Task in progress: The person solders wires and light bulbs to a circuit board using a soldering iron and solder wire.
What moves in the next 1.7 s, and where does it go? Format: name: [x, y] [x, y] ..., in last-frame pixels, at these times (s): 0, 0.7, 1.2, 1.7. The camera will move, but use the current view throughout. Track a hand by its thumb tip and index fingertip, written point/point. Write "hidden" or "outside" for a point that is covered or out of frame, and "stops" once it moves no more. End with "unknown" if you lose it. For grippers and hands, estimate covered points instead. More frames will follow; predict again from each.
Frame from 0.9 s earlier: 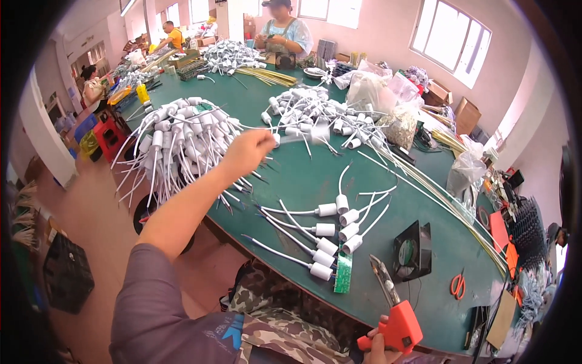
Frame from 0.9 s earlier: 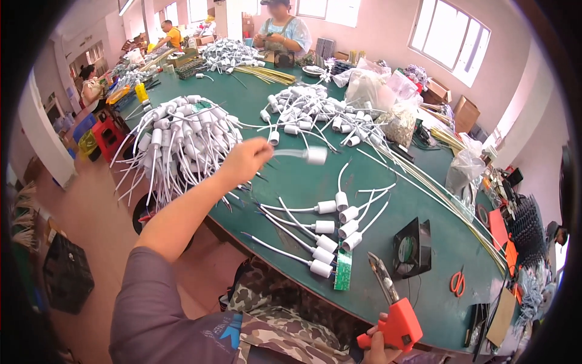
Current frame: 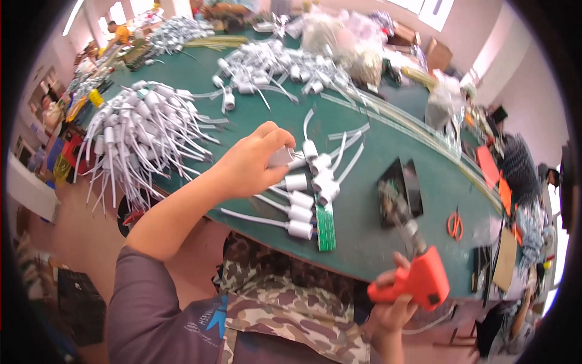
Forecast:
white bulb socket with wire: [280, 157] [320, 273] [303, 262] [296, 261]
orange soldering gun: [422, 273] [372, 244] [355, 242] [351, 244]
left hand: [280, 170]/[286, 149] [314, 283]/[323, 276] [311, 271]/[313, 258] [309, 270]/[309, 260]
right hand: [404, 293]/[398, 266] [335, 272]/[345, 253] [322, 266]/[330, 247] [321, 265]/[330, 248]

